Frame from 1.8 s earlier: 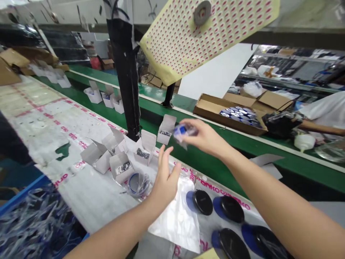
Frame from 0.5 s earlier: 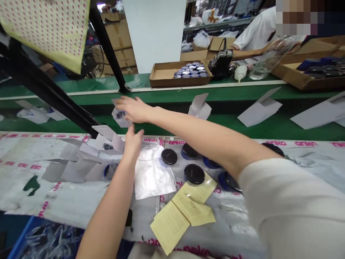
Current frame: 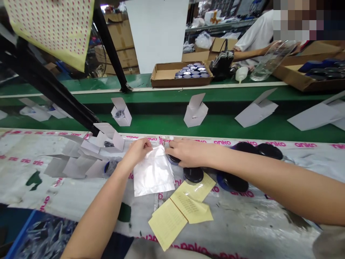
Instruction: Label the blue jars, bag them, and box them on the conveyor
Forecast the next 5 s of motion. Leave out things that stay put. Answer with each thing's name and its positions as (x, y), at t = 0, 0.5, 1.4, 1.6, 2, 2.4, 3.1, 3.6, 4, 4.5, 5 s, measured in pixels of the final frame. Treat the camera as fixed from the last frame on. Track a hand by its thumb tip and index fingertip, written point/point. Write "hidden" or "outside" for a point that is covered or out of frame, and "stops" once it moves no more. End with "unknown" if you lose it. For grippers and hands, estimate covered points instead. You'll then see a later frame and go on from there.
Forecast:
blue jar with black lid: (174, 158) (174, 158) (174, 158) (174, 158) (174, 158) (177, 156) (166, 150) (167, 147) (166, 143) (156, 144) (151, 147)
clear plastic bag: (154, 160) (152, 155) (150, 150) (148, 144) (148, 139) (150, 140) (154, 138) (155, 137) (154, 137) (153, 144) (150, 147)
left hand: (152, 150)/(152, 150) (152, 143)/(152, 146) (150, 138)/(148, 140) (148, 137)/(141, 139) (149, 133)/(142, 135) (140, 127)/(137, 131) (153, 137)/(153, 137) (152, 139)/(152, 141) (154, 148)/(157, 149) (147, 137)/(150, 139) (142, 142)/(144, 139)
right hand: (181, 163)/(169, 158) (156, 148)/(154, 141) (152, 134)/(153, 137) (151, 128)/(152, 127) (149, 135)/(151, 138) (178, 163)/(168, 151) (161, 151)/(162, 126) (163, 148)/(156, 127) (155, 136)/(163, 137) (152, 146)/(160, 141) (151, 155)/(143, 142)

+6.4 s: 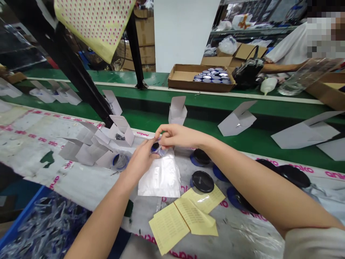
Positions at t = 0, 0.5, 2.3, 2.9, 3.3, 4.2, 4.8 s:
blue jar with black lid: (157, 147) (157, 145) (170, 110) (170, 110) (175, 109) stops
clear plastic bag: (157, 149) (156, 145) (169, 110) (170, 110) (175, 109) stops
clear plastic bag: hidden hidden hidden hidden (164, 155) (164, 150) (174, 131)
small open white box: (177, 112) (177, 112) (172, 110) (169, 110) (175, 109) stops
left hand: (156, 155)/(159, 139) (152, 143)/(149, 133) (170, 116)/(165, 105) (166, 108)/(161, 105) (171, 146)/(167, 140) (166, 137)/(164, 138) (170, 135)/(161, 138)
right hand: (160, 145)/(156, 138) (161, 153)/(152, 139) (170, 116)/(165, 115) (209, 151)/(186, 145) (207, 159)/(188, 149) (169, 138)/(166, 140) (183, 118)/(190, 124)

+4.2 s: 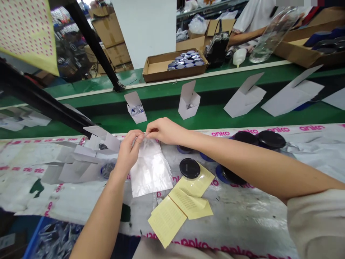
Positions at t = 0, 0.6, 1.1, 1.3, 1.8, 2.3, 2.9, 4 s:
blue jar with black lid: (186, 148) (186, 148) (186, 148) (185, 144) (185, 135) (174, 142) (167, 136) (163, 134)
clear plastic bag: (148, 149) (149, 129) (153, 134) (153, 131) (165, 131) (163, 134) (158, 131) (162, 134)
left hand: (144, 136)/(145, 138) (146, 133)/(139, 138) (149, 129)/(145, 134) (144, 125)/(139, 129) (157, 125)/(154, 127) (161, 134)/(161, 133) (159, 140)/(162, 140) (159, 124)/(157, 128)
right hand: (149, 136)/(147, 139) (152, 114)/(161, 119) (159, 134)/(163, 138) (182, 150)/(173, 134) (191, 144)/(181, 127) (169, 145)/(163, 132) (158, 125)/(172, 127) (161, 142)/(158, 129)

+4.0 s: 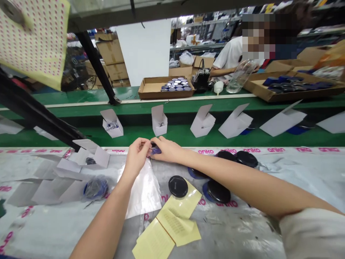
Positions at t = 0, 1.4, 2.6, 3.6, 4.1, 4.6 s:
blue jar with black lid: (155, 150) (154, 125) (137, 131) stops
clear plastic bag: (154, 150) (154, 125) (137, 131) stops
clear plastic bag: hidden hidden (134, 162) (131, 162) (141, 165) (149, 160)
left hand: (151, 140)/(150, 144) (153, 133)/(150, 121) (129, 147)/(129, 150) (116, 147)/(111, 141) (141, 157)/(133, 149) (147, 155)/(136, 155)
right hand: (153, 158)/(150, 145) (157, 133)/(150, 125) (136, 160)/(142, 160) (146, 170)/(147, 158) (146, 150)/(143, 143) (151, 151)/(153, 154)

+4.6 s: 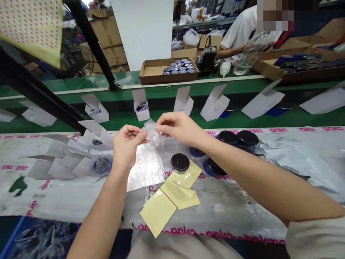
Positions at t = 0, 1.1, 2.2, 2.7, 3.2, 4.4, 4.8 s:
blue jar with black lid: (180, 163) (183, 150) (176, 144) (171, 147) (177, 137) (153, 108) (153, 108)
blue jar in clear bag: (102, 165) (102, 165) (102, 165) (102, 165) (102, 165) (102, 165) (108, 137)
clear plastic bag: (153, 137) (163, 137) (169, 138) (169, 146) (173, 140) (153, 108) (153, 108)
left hand: (150, 130)/(139, 132) (173, 137)/(175, 138) (170, 149)/(173, 149) (160, 142)/(161, 143) (158, 141)/(165, 140) unknown
right hand: (154, 128)/(156, 131) (175, 158)/(175, 127) (175, 150)/(180, 143) (167, 161)/(168, 142) (174, 142)/(166, 124) (112, 162)/(109, 154) (110, 146)/(108, 134)

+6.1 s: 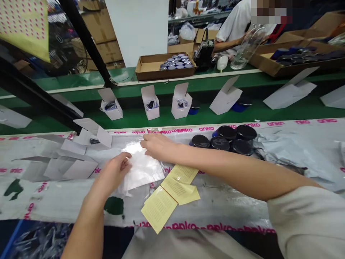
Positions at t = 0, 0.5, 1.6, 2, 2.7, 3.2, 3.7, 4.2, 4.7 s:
yellow label sheet: (181, 189) (181, 189) (184, 186) (182, 187) (180, 187) (185, 183) (189, 185) stops
left hand: (129, 165)/(132, 160) (138, 157)/(138, 148) (179, 177)/(182, 180) (176, 177)/(181, 180) (176, 178)/(182, 181) (180, 178)/(184, 173) (183, 170)/(191, 172) (180, 163)/(176, 164) (175, 159)/(178, 160)
right hand: (149, 149)/(146, 149) (144, 156)/(143, 158) (185, 179)/(182, 173) (183, 178)/(178, 174) (184, 176)/(181, 180) (198, 165)/(196, 167) (192, 164)/(194, 171) (193, 164)/(187, 161) (189, 161)/(187, 157)

